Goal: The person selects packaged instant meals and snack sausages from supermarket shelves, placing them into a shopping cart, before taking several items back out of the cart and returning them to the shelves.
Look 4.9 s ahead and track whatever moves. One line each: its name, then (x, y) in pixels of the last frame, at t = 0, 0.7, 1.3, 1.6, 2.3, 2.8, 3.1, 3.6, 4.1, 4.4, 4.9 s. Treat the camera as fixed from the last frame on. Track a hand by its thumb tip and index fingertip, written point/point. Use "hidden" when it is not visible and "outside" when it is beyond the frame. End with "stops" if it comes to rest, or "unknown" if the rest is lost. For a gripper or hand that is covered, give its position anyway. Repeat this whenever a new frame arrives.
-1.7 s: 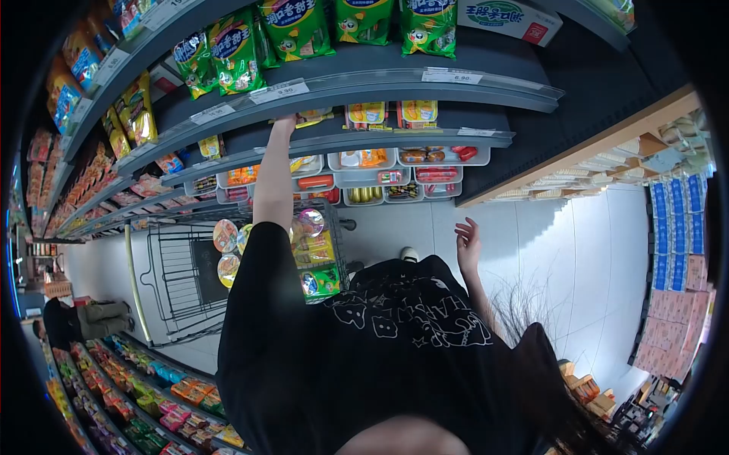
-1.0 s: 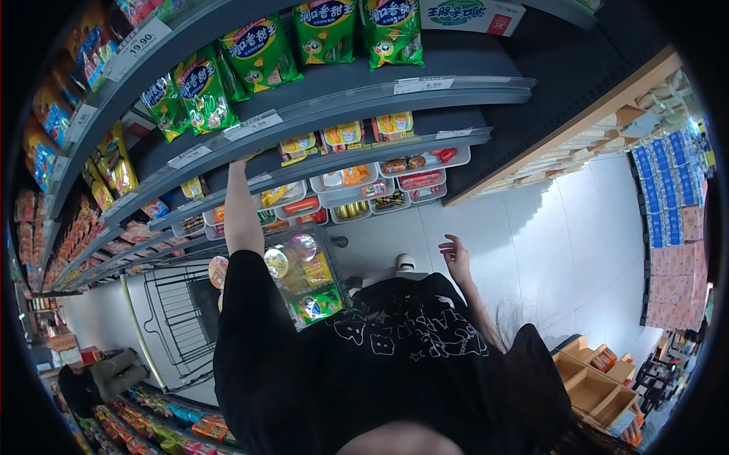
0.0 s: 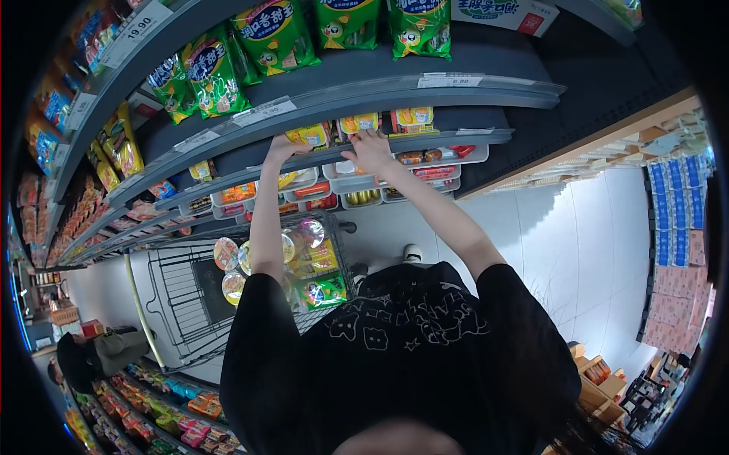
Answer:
yellow sausage pack with cartoon label: hidden hidden hidden (269, 317) (269, 317) (269, 317) (269, 317) (285, 312) (244, 338) (218, 371) (212, 393)
yellow sausage pack: (412, 118) (405, 124) (414, 124) (400, 127) (396, 119) stops
left hand: (313, 151)/(303, 132) (311, 130)/(299, 120) (297, 143)/(275, 131) (400, 235)/(400, 218) (359, 310)/(348, 300) (319, 334)/(316, 334) (283, 318)/(285, 316) (298, 311)/(302, 305) (242, 345)/(244, 343) (192, 379)/(195, 375) (185, 362)/(183, 356)
right hand: (345, 155)/(356, 143) (400, 126)/(416, 110) (399, 101)/(407, 83) (399, 104)/(407, 87) (365, 318)/(349, 311) (354, 333)/(353, 320) (356, 331)/(355, 323) (359, 337)/(355, 327) (339, 335)/(334, 326) (225, 353)/(219, 332) (217, 399)/(216, 386)

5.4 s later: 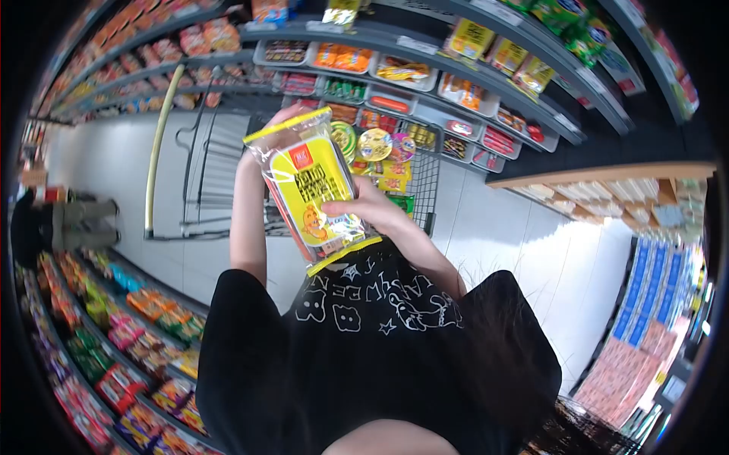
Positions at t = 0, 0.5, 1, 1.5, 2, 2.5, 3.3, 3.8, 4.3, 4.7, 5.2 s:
yellow sausage pack with cartoon label: (312, 191) (449, 153) (516, 72) (515, 68) (503, 65) (499, 57) stops
yellow sausage pack with cartoon label: (316, 210) (316, 210) (316, 210) (316, 210) (316, 210) (316, 210) (316, 210) (316, 210) (316, 210) (309, 207) (302, 203)
yellow sausage pack: (469, 40) (469, 40) (469, 40) (469, 40) (469, 40) (469, 40) (459, 53) (460, 39) stops
yellow sausage pack: (533, 75) (533, 75) (533, 75) (533, 75) (533, 75) (532, 83) (515, 87) (529, 75) stops
left hand: (293, 108)/(312, 113) (446, 161)/(442, 147) (435, 158)/(429, 149) (419, 178)/(411, 171) (406, 187)/(400, 179) (442, 75)/(420, 48) (483, 49)/(451, 21) (420, 201)/(419, 186) (338, 211)/(334, 210) (330, 203)/(336, 200) (305, 203)/(309, 203)
right hand: (325, 209)/(319, 188) (454, 163)/(448, 157) (521, 68)/(520, 64) (516, 67)/(525, 63) (503, 66)/(523, 66) (568, 83)/(572, 84) (543, 64)/(544, 63) (480, 137)/(478, 129) (407, 224)/(410, 231) (402, 224)/(404, 223) (398, 225)/(398, 223)

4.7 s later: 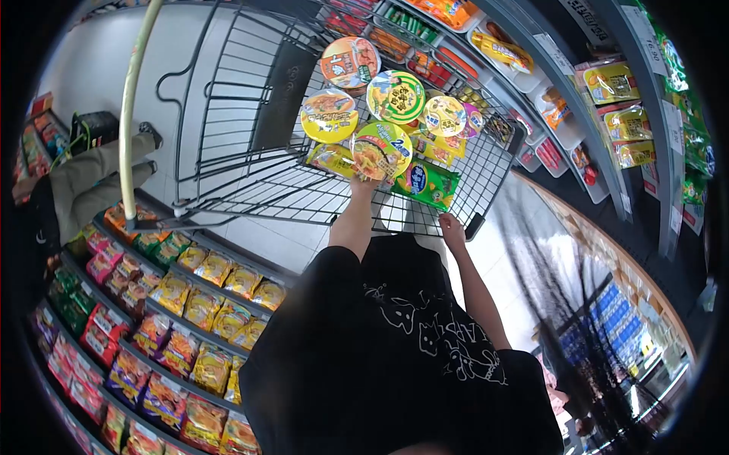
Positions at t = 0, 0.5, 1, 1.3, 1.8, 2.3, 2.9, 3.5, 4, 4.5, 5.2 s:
yellow sausage pack with cartoon label: (334, 160) (326, 155) (297, 203) (353, 299) (564, 250) (560, 221) (549, 8) (532, 0) (532, 3) hidden hidden
left hand: (360, 161)/(367, 157) (330, 155)/(334, 155) (301, 238)/(293, 244) (349, 327)/(353, 282) (539, 296)/(559, 244) (550, 263)/(554, 223) outside outside outside (408, 188)/(408, 181) (406, 226)/(394, 212)
right hand: (440, 220)/(441, 217) (437, 223)/(436, 219) (437, 203)/(452, 178) (409, 338)/(396, 286) (565, 295)/(565, 254) (563, 277)/(559, 239) (538, 238)/(535, 219) (543, 232)/(540, 219) (521, 226)/(522, 213) (459, 217)/(456, 215) (453, 209)/(452, 209)

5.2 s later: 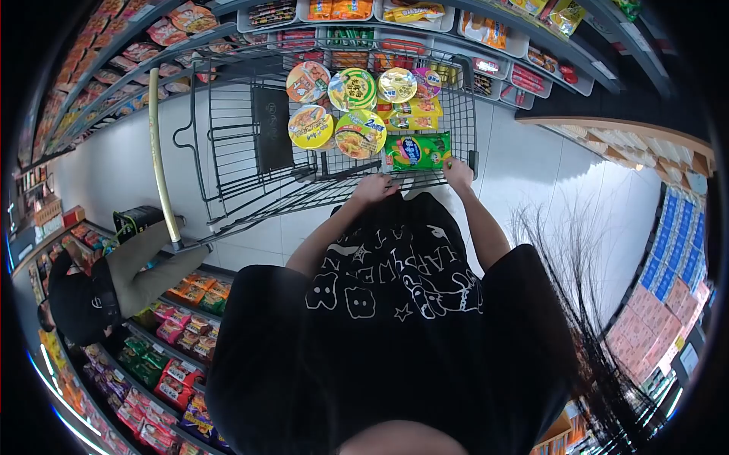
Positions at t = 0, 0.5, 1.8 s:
green corn sausage bag: (417, 151) (413, 156) (399, 158)
left hand: (399, 189)/(388, 183) (374, 179)/(373, 178) (400, 171)/(389, 148)
right hand: (444, 164)/(446, 165) (433, 166)/(439, 170) (439, 165)/(428, 156)

